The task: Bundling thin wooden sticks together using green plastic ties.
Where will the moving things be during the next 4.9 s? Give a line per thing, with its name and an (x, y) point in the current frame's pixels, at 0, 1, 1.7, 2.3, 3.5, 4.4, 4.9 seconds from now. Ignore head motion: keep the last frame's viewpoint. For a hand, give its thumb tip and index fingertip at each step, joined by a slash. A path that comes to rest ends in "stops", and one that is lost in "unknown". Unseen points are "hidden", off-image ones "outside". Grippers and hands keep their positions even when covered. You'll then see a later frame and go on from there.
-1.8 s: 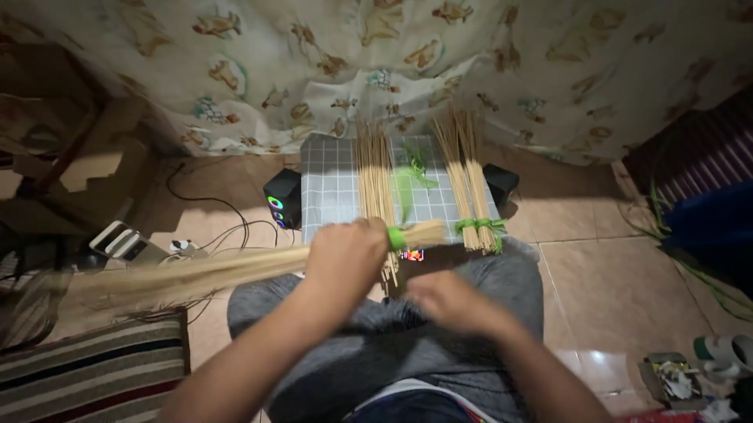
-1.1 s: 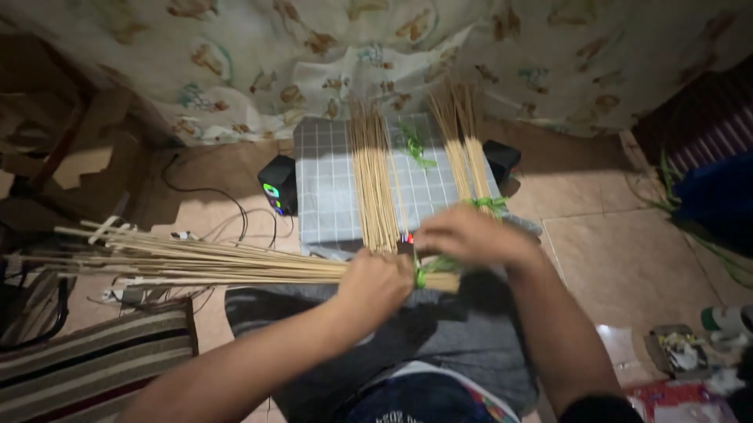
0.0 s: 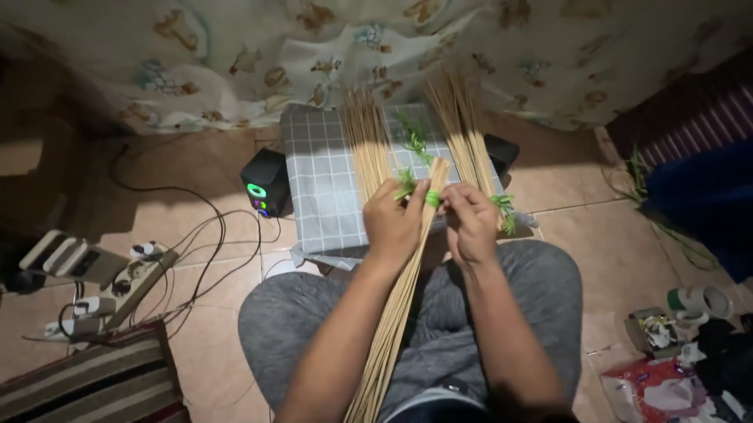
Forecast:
bundle of thin wooden sticks: (395, 303) (420, 293) (411, 287) (412, 288) (415, 276) stops
green plastic tie: (431, 197) (439, 201) (429, 209) (435, 205) (439, 195) (432, 213) (429, 208)
left hand: (429, 184)/(422, 195) (444, 193)/(445, 186) (425, 191)/(423, 198) (432, 217)/(434, 203) (436, 192)/(441, 188) (424, 212)/(427, 221) (425, 205)/(427, 206)
right hand: (453, 189)/(452, 202) (426, 198)/(422, 204) (426, 214)/(426, 208) (432, 199)/(430, 196) (436, 188)/(432, 187) (439, 208)/(435, 206) (441, 202)/(438, 207)

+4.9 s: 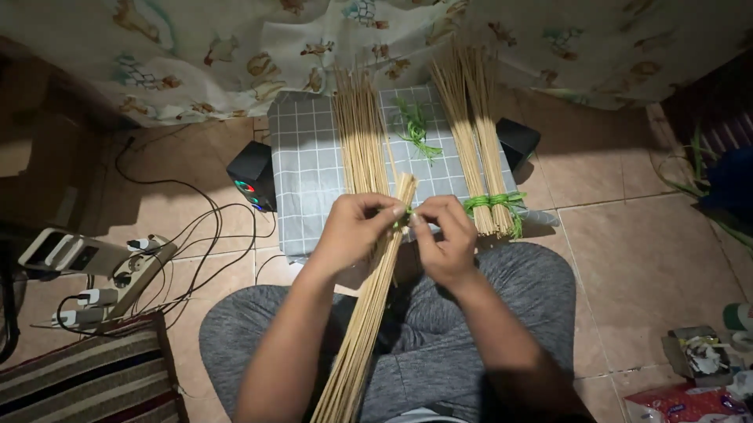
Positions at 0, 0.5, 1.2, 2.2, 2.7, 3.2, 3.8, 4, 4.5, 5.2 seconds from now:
bundle of thin wooden sticks: (371, 300) (371, 301) (563, 121) (477, 136) (480, 135) (480, 144) stops
left hand: (398, 213)/(402, 214) (379, 190)/(378, 206) (299, 174)/(303, 167) (277, 136)/(309, 128) (286, 136)/(311, 133) (290, 205)/(307, 196) (312, 209)/(322, 204) (315, 209)/(325, 202) (215, 177)/(212, 178) (263, 216)/(253, 217)
right hand: (415, 211)/(412, 216) (421, 226)/(421, 232) (554, 220)/(582, 195) (478, 194)/(504, 159) (478, 187)/(498, 157) (431, 277)/(432, 273) (416, 255)/(423, 252) (413, 252)/(422, 250) (424, 270)/(423, 269) (429, 218)/(424, 213)

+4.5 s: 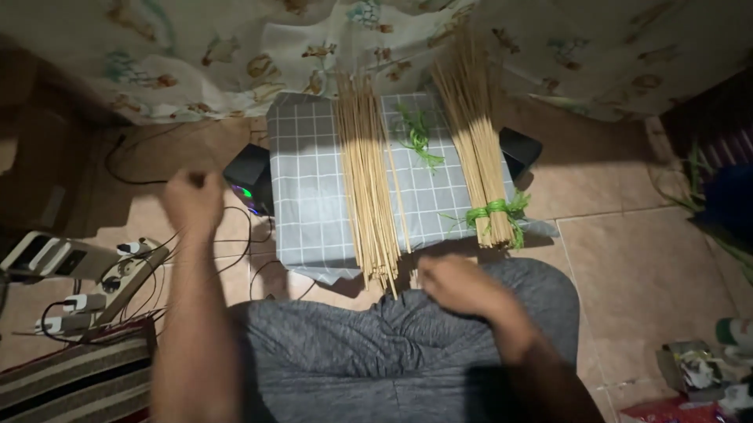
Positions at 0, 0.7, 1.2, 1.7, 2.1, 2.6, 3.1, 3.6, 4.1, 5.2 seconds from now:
bundle of thin wooden sticks: (367, 186) (367, 186) (367, 186) (367, 186) (367, 186) (367, 186) (367, 186) (367, 186) (371, 185) (389, 181)
left hand: (216, 179)/(213, 180) (262, 220)/(251, 220) (262, 221)/(257, 222) (264, 219)/(260, 222) (267, 219)/(262, 224) (267, 217)/(261, 222) (271, 218)/(264, 221) (202, 188)/(197, 192) (369, 210)/(353, 199) (378, 201)/(360, 194)
right hand: (428, 282)/(427, 281) (435, 230)/(431, 225) (432, 231)/(428, 226) (429, 237)/(423, 230) (428, 239)/(422, 231) (430, 240)/(422, 232) (431, 240)/(423, 231) (415, 231)/(423, 210) (392, 236)/(396, 219) (399, 254)/(398, 235)

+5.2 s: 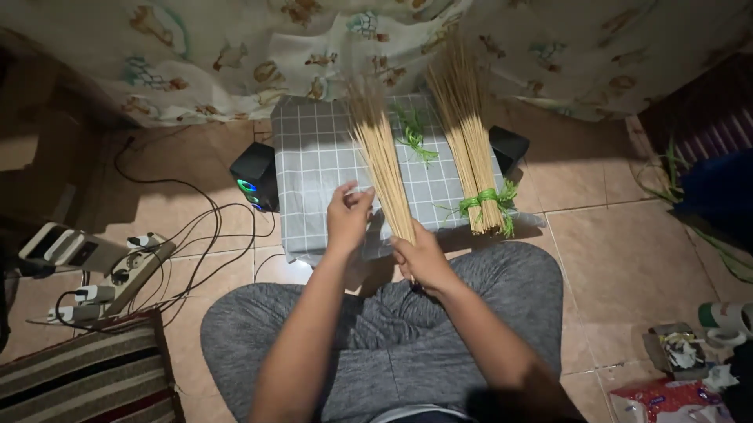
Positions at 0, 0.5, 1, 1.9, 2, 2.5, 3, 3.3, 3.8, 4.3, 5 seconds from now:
bundle of thin wooden sticks: (384, 174) (323, 130) (352, 110) (377, 119) (382, 114) (331, 112) (261, 120) (237, 115) (153, 151) (174, 140) (235, 124)
green plastic tie: (413, 136) (413, 136) (413, 136) (401, 168) (403, 187) (433, 175) (440, 165) (431, 165) (411, 192) (417, 226) (414, 232)
left hand: (373, 191)/(356, 186) (372, 165)/(379, 159) (375, 166)/(373, 165) (402, 178)/(395, 177) (399, 186)/(392, 184) (357, 161)/(357, 172) (315, 149)/(321, 162) (303, 145)/(305, 156) (232, 156)/(247, 160) (254, 151)/(266, 157) (300, 148)/(306, 153)
right hand: (395, 240)/(393, 223) (376, 273)/(383, 221) (394, 227)/(395, 220) (409, 167)/(406, 167) (412, 169)/(407, 168) (448, 176)/(446, 173) (542, 161)/(544, 152) (517, 171)/(511, 167) (591, 235)/(580, 237) (639, 327)/(641, 348) (639, 277)/(670, 277)

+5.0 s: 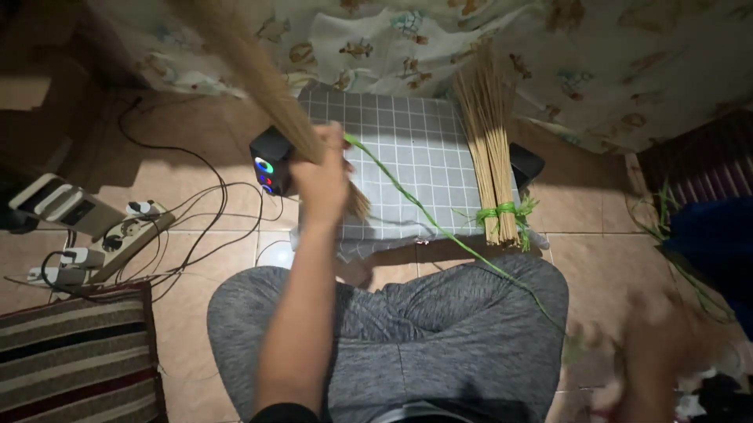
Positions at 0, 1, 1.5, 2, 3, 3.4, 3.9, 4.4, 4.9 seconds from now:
bundle of thin wooden sticks: (273, 96) (391, 92) (355, 111) (332, 124) (284, 221) (278, 242) (454, 229) (252, 179) (251, 201)
green plastic tie: (441, 229) (502, 276) (499, 269) (504, 280) (521, 248) (467, 210) (460, 198) (429, 208) (455, 243)
left hand: (337, 130)/(339, 137) (396, 169)/(399, 160) (422, 174)/(426, 173) (448, 180)/(418, 124) (415, 241)/(397, 230) (435, 262)/(429, 204) (461, 264)/(445, 267) (382, 170)/(377, 175) (405, 244)/(401, 244)
right hand: (639, 297)/(668, 299) (431, 204)/(428, 196) (396, 235)/(393, 223) (414, 231)/(412, 231) (513, 207)/(548, 149) (458, 249)/(492, 162) (441, 247)/(464, 175) (436, 239)/(418, 233) (443, 207)/(437, 210)

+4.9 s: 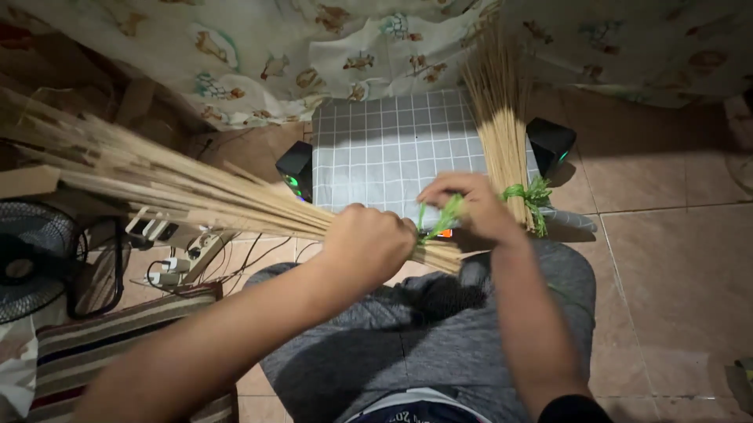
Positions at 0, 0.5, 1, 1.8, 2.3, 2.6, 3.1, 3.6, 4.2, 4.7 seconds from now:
bundle of thin wooden sticks: (253, 206) (252, 211) (219, 211) (230, 223) (243, 246) (267, 227) (279, 239) (276, 236) (290, 276) (364, 299)
green plastic tie: (433, 229) (422, 232) (392, 222) (394, 218) (395, 216) (435, 261) (424, 267) (433, 282) (411, 264) (415, 203)
left hand: (390, 233)/(389, 234) (381, 229)/(392, 211) (358, 203)/(360, 205) (366, 208)/(364, 199) (358, 214)/(374, 193) (394, 247)/(401, 244) (389, 257)/(392, 253) (397, 260)/(405, 263) (398, 286)/(385, 264) (422, 212)/(426, 192)
right hand: (428, 197)/(423, 201) (431, 215)/(437, 224) (419, 245)/(417, 247) (421, 241)/(418, 241) (421, 280)/(427, 286) (439, 186)/(432, 191) (456, 227)/(442, 224) (446, 229)/(447, 231) (427, 237)/(416, 245) (425, 209)/(439, 224)

